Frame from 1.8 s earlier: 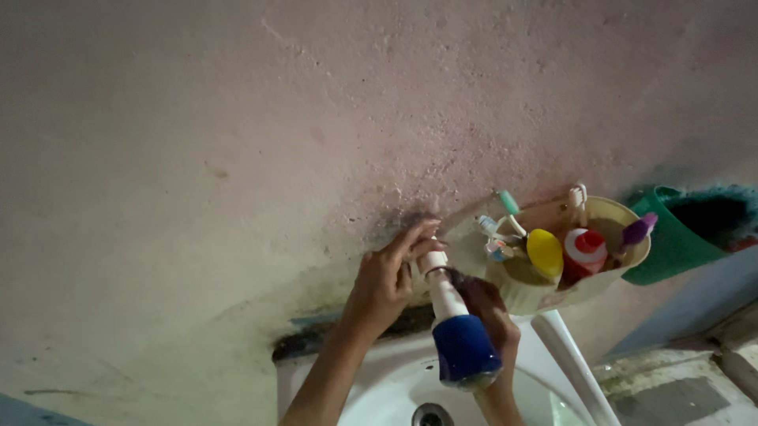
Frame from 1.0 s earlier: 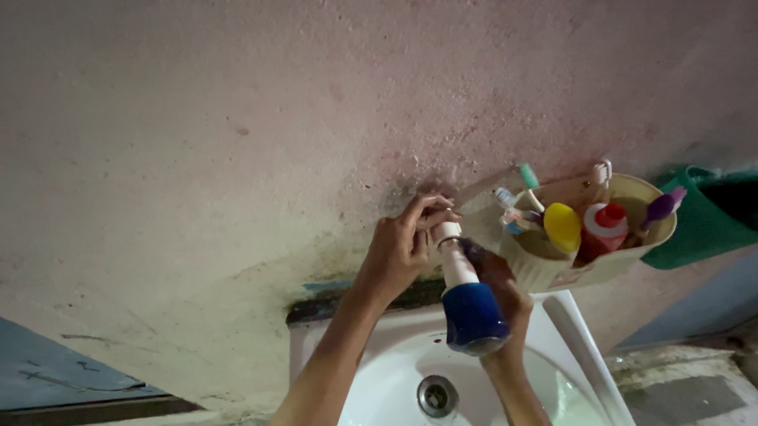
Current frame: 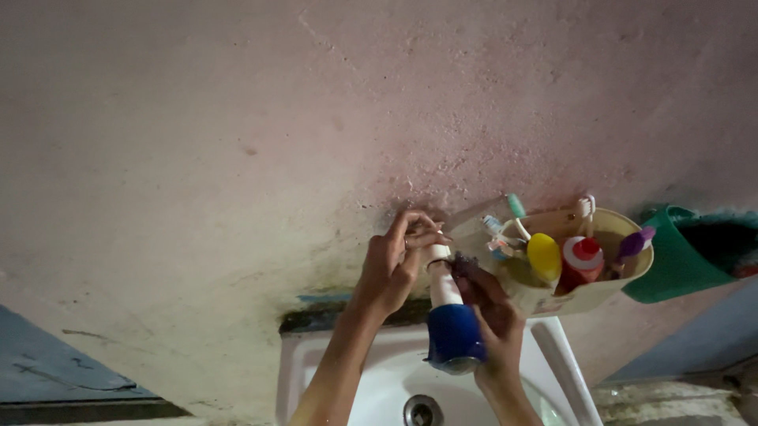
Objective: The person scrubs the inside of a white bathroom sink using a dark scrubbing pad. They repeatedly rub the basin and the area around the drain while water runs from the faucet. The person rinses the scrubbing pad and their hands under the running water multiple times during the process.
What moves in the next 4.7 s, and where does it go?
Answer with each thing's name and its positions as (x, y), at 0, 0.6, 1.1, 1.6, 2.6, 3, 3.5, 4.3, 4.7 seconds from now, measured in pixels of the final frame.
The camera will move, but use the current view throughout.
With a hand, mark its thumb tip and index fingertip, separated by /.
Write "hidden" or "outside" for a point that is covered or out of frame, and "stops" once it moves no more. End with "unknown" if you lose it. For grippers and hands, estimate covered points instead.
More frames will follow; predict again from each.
dark scrubbing pad: (465, 275) (450, 273) (442, 266) (466, 279) (458, 278) (464, 280) (465, 280) (450, 266) (455, 273)
left hand: (420, 244)/(430, 224) (422, 238)/(427, 221) (417, 239)/(433, 229) (432, 276)/(439, 257) (425, 264)/(427, 249) (426, 273)/(435, 254) (445, 300)/(434, 231) (473, 324)/(448, 235) (479, 326)/(453, 236)
right hand: (466, 302)/(471, 270) (462, 287)/(456, 268) (445, 276)/(435, 250) (458, 276)/(455, 257) (449, 278)/(443, 253) (457, 279)/(452, 259) (466, 309)/(467, 275) (455, 293)/(455, 268) (462, 294)/(456, 272)

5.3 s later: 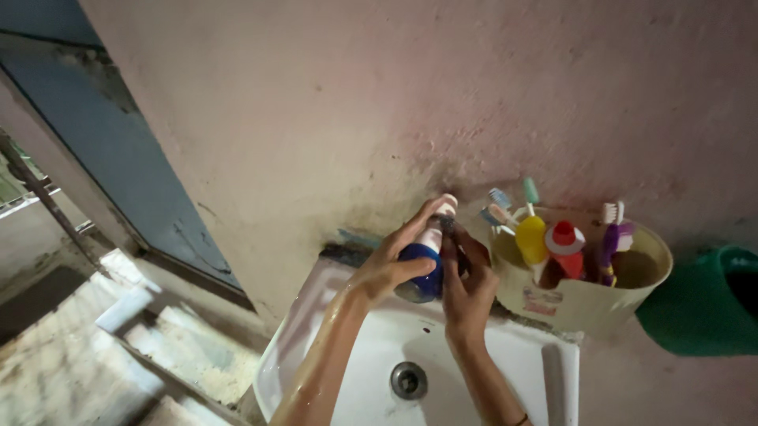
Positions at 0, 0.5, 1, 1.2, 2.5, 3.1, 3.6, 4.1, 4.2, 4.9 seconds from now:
dark scrubbing pad: (452, 239) (454, 251) (454, 255) (457, 251) (458, 266) (457, 266) (456, 256) (455, 275) (451, 278) (455, 291)
right hand: (448, 248)/(452, 230) (448, 255)/(451, 240) (450, 263)/(453, 244) (452, 259)/(453, 239) (445, 269)/(457, 258) (446, 270)/(454, 260) (446, 260)/(455, 246) (447, 277)/(440, 267) (444, 276)/(435, 267) (454, 282)/(445, 277)

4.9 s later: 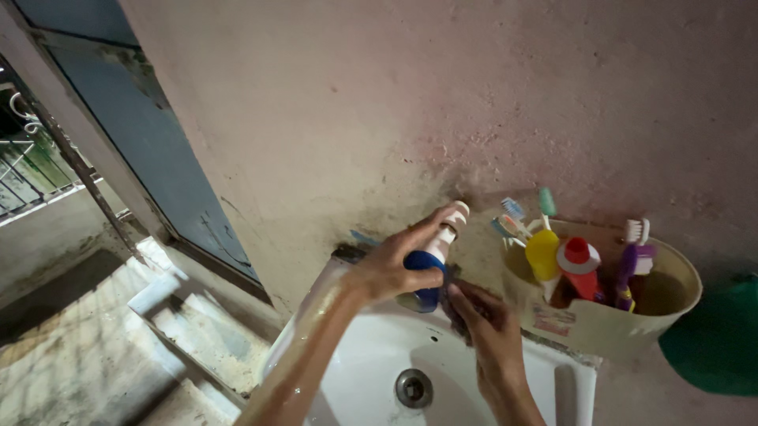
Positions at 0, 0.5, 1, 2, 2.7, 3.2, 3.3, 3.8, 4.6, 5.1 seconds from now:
dark scrubbing pad: (456, 303) (446, 307) (449, 307) (448, 289) (444, 295) (440, 300) (438, 294) (443, 296) (435, 298) (435, 302)
left hand: (436, 288)/(448, 213) (434, 318)/(441, 234) (439, 320)/(449, 232) (437, 316)/(448, 241) (429, 313)/(440, 241) (426, 255)/(430, 231) (427, 258)/(432, 236) (434, 254)/(432, 237) (438, 257)/(442, 237) (430, 259)/(436, 237)
right hand: (455, 294)/(447, 288) (444, 286)/(439, 271) (442, 287)/(441, 273) (436, 278)/(438, 267) (433, 283)/(434, 276) (437, 282)/(432, 276) (441, 276)/(437, 266) (436, 281)/(434, 270) (438, 273)/(431, 261) (437, 283)/(432, 271)

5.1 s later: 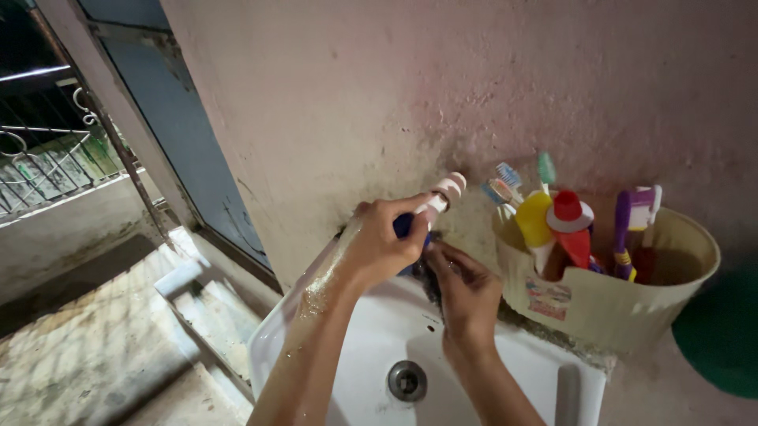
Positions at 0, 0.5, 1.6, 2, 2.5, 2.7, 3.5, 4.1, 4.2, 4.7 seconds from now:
left hand: (424, 221)/(434, 202) (427, 221)/(435, 201) (421, 215)/(414, 194) stops

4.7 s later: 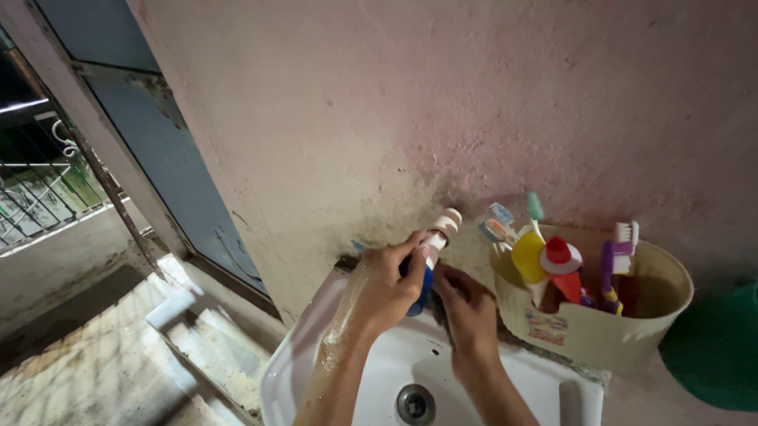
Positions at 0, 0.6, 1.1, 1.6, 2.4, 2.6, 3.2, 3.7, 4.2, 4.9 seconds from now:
dark scrubbing pad: (439, 304) (439, 300) (436, 315) (438, 302) (448, 288) (441, 285) (429, 278) (442, 279) (455, 289) (436, 267)
left hand: (427, 249)/(423, 230) (424, 253)/(421, 234) (424, 250)/(419, 233) (417, 258)/(418, 240) (414, 238)/(429, 227) (412, 243)/(428, 233) (405, 243)/(426, 243) (405, 246)/(416, 239) (406, 246)/(417, 237) (406, 255)/(404, 232)
right hand: (439, 277)/(432, 272) (439, 277)/(425, 266) (443, 301)/(427, 282) (446, 284)/(436, 273) (438, 289)/(443, 258) (437, 291)/(437, 252) (428, 270)/(419, 245) (431, 266)/(428, 253) (438, 282)/(442, 265) (424, 259)/(419, 242)

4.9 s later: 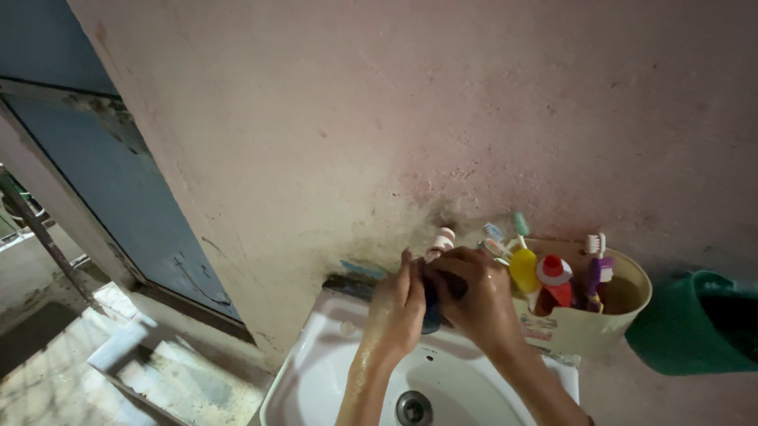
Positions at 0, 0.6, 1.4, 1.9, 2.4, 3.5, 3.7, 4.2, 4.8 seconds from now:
dark scrubbing pad: (449, 283) (449, 282) (440, 271) (432, 269) (435, 270) (459, 287) (463, 297) (459, 284) (438, 270)
left hand: (415, 273)/(406, 251) (416, 272)/(408, 249) (415, 277)/(400, 242) (411, 276)/(404, 242) (410, 278)/(401, 248) (413, 277)/(412, 248) (400, 263)/(403, 237) (393, 257)/(398, 233) (387, 254)/(393, 226)
right hand: (437, 276)/(432, 261) (438, 275)/(432, 262) (425, 266)/(419, 259) (434, 276)/(421, 269) (435, 274)/(426, 269) (444, 279)/(444, 263) (450, 288)/(453, 276) (446, 273)/(448, 268) (427, 265)/(420, 255)

